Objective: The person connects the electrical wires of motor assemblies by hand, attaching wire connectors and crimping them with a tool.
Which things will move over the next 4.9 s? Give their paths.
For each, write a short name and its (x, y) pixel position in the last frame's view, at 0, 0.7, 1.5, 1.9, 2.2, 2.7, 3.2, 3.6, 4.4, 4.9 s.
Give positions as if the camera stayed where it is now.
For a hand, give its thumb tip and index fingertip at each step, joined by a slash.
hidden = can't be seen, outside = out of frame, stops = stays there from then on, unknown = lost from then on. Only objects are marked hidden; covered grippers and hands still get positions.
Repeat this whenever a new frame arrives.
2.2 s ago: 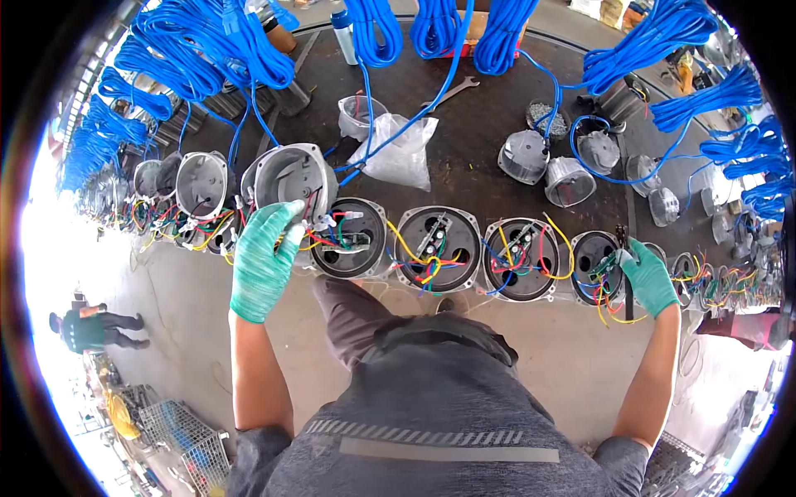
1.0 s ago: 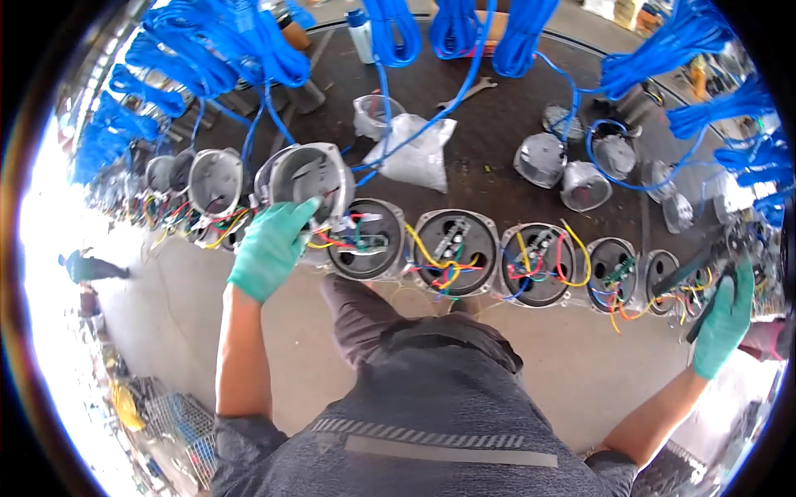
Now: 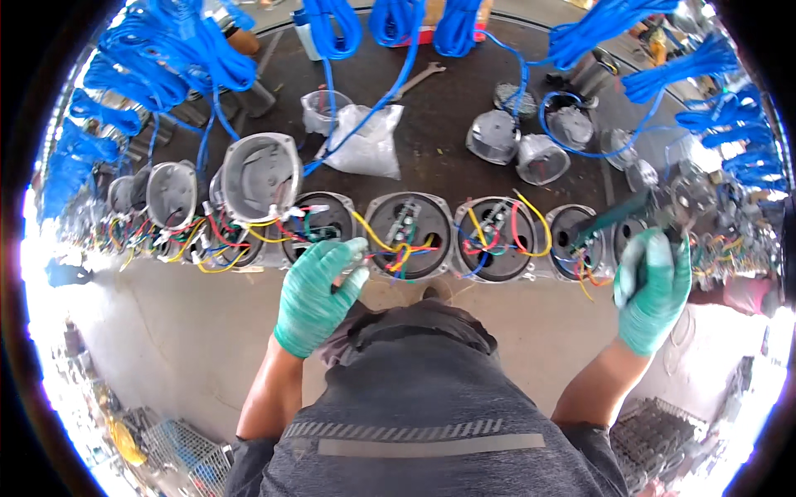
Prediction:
crimping pliers with dark handles: (647, 214) (555, 219) (560, 228) stops
bunch of coloured motor wires: (397, 253) (397, 253) (397, 253) (388, 253) (383, 241) (369, 249) (372, 253) (382, 259) (395, 258) (401, 259)
left hand: (355, 272)/(361, 246) (357, 277)/(360, 252) (361, 271)/(367, 244) (356, 246)/(357, 222) (369, 218)/(377, 212) (343, 253)/(345, 235) (372, 285)/(381, 277) (351, 311)/(363, 303) (372, 263)/(370, 244) (392, 289)/(395, 288)
right hand: (662, 244)/(657, 212) (561, 254)/(549, 227) (503, 274)/(500, 242) (405, 258)/(395, 238) (393, 238)/(390, 233) (385, 255)/(375, 243) (385, 284)/(370, 270) (401, 251)/(383, 240) (417, 281)/(407, 272) (418, 281)/(413, 271)

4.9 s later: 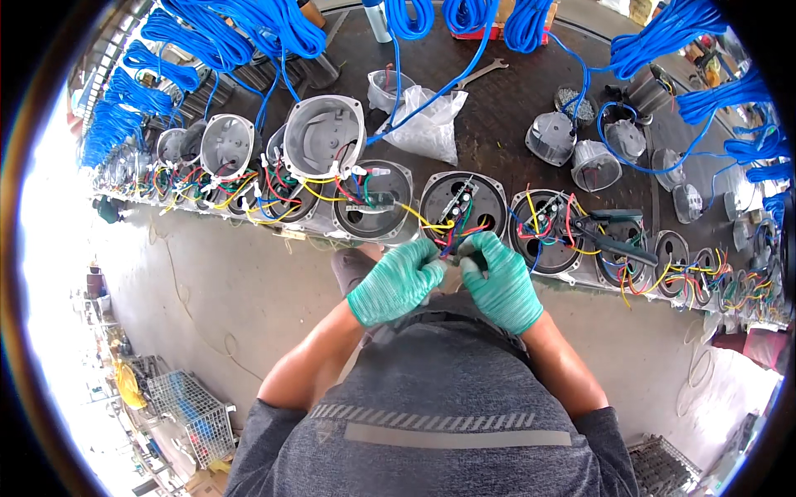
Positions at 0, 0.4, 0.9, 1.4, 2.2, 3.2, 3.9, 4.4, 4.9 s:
left hand: (437, 266)/(439, 266) (453, 277)/(459, 275) (466, 284)/(463, 296) (471, 269)/(473, 278) (438, 265)/(453, 270) (416, 279)/(408, 264) (435, 253)/(432, 242) (424, 258)/(421, 257) (404, 260)/(399, 234)
right hand: (465, 260)/(461, 250) (468, 283)/(476, 274) (473, 298)/(479, 282) (490, 286)/(487, 277) (477, 290)/(478, 274) (466, 273)/(481, 270) (466, 265)/(465, 256) (457, 281)/(463, 270) (465, 271)/(468, 255)

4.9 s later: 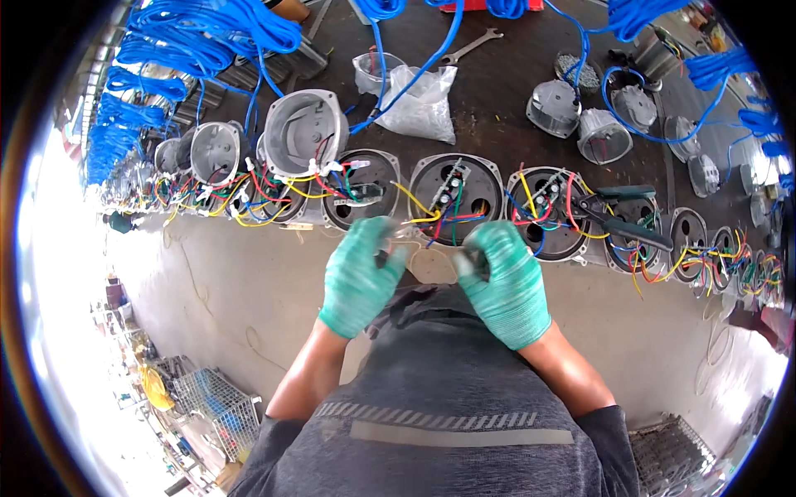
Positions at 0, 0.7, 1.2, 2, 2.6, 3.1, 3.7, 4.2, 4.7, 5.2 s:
bunch of coloured motor wires: (438, 220) (437, 223) (442, 224) (427, 225) (446, 224) (441, 222) (449, 225) (457, 229) (464, 219) (481, 214)
left hand: (398, 252)/(391, 224) (403, 228)/(407, 233) (435, 241)/(441, 245) (407, 238)/(413, 203) (409, 225)/(413, 213) (399, 226)/(406, 203) (404, 228)/(416, 198) (448, 288)/(447, 218) (432, 227)/(440, 201) (454, 232)/(461, 214)
right hand: (461, 261)/(463, 244) (464, 248)/(463, 226) (453, 244)/(449, 220) (442, 244)/(439, 204) (470, 205)/(468, 204) (496, 233)/(479, 221) (464, 263)/(460, 242) (455, 280)/(448, 251) (504, 253)/(504, 234) (546, 225)/(553, 212)

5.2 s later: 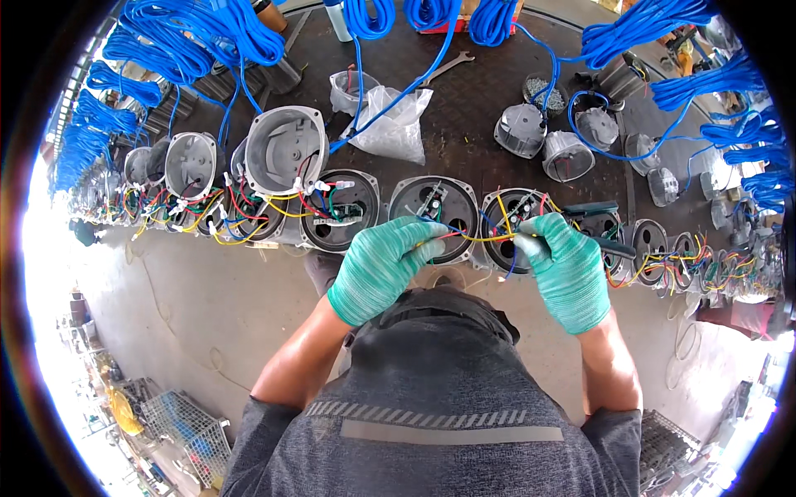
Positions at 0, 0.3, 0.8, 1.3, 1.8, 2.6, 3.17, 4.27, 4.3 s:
plastic bag of wire connectors: (392, 125) (392, 125) (392, 125) (392, 125) (392, 125) (392, 125) (392, 125) (439, 124) (451, 127)
bunch of coloured motor wires: (459, 234) (455, 237) (453, 235) (450, 237) (444, 240) stops
left hand: (433, 251)/(439, 233) (426, 253)/(444, 235) (444, 241)/(448, 224) (436, 248)/(442, 233) (432, 259)/(435, 244) (425, 257)/(431, 241) (437, 270)/(436, 246) (440, 276)/(443, 258) (441, 275)/(441, 256)
right hand: (520, 242)/(526, 230) (514, 278)/(523, 261) (482, 257)/(459, 233) (461, 248)/(461, 233) (457, 241)/(444, 258) (457, 249)/(457, 249) (452, 248)/(446, 262) (478, 129)/(478, 118) (492, 135)/(491, 124)

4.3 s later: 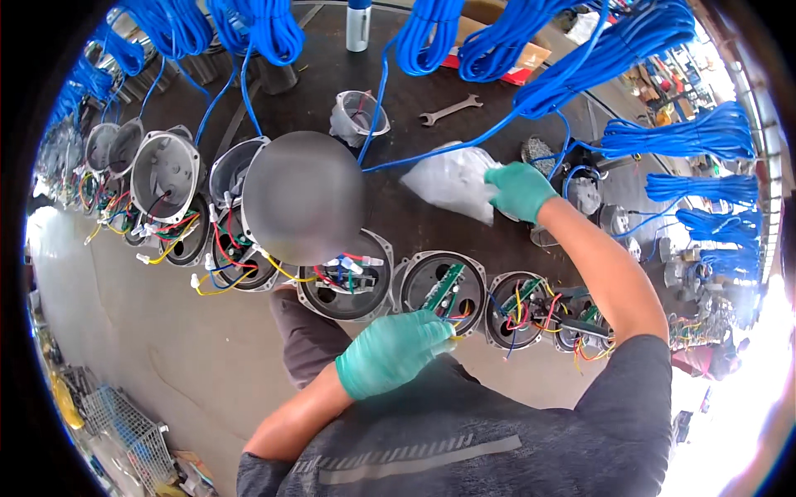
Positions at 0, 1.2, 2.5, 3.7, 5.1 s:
crimping pliers with dark handles: (577, 312) (577, 312) hidden (474, 357) (541, 310)
plastic bag of wire connectors: (455, 181) (482, 207) (494, 220) stops
bunch of coloured motor wires: (458, 326) (458, 323) (446, 315) (450, 313) (436, 319)
small white wire connector: hidden hidden hidden (456, 327) (396, 335)
left hand: (449, 353)/(452, 336) (447, 337)/(448, 326) (434, 332)/(437, 322) (440, 341)/(440, 324) (403, 335)/(408, 329)
right hand: (493, 198)/(493, 185) (506, 203)/(501, 196) (555, 306)/(557, 280) (475, 380)/(479, 331) (531, 310)/(554, 278)

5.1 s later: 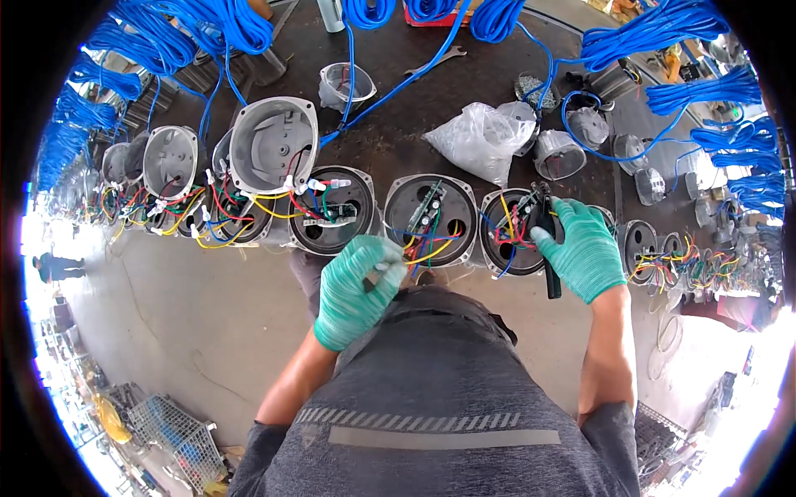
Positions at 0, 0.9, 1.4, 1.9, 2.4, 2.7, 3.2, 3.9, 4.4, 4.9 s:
bunch of coloured motor wires: (425, 245) (418, 252) (421, 256) (422, 253) (426, 249) (447, 247) (460, 238) (458, 236) (455, 240) (453, 244)
small white wire connector: (384, 265) (390, 268) (391, 272) (391, 281) hidden hidden hidden hidden hidden hidden
left hand: (394, 266)/(396, 257) (400, 276)/(400, 259) (401, 280)/(406, 264) (407, 288)/(407, 275) (399, 269)/(405, 254) (438, 253)/(451, 230) (449, 235)/(451, 220) (446, 236)/(448, 226) (448, 257)/(445, 243) (432, 265)/(438, 252)
right hand: (538, 234)/(559, 198) (439, 251)/(437, 230) (436, 267)/(439, 258) (425, 257)/(434, 256) (447, 246)/(445, 249) (455, 252)/(458, 246) (518, 261)/(527, 247) (474, 238)/(472, 222) (462, 255)/(467, 243) (462, 257)/(444, 268)

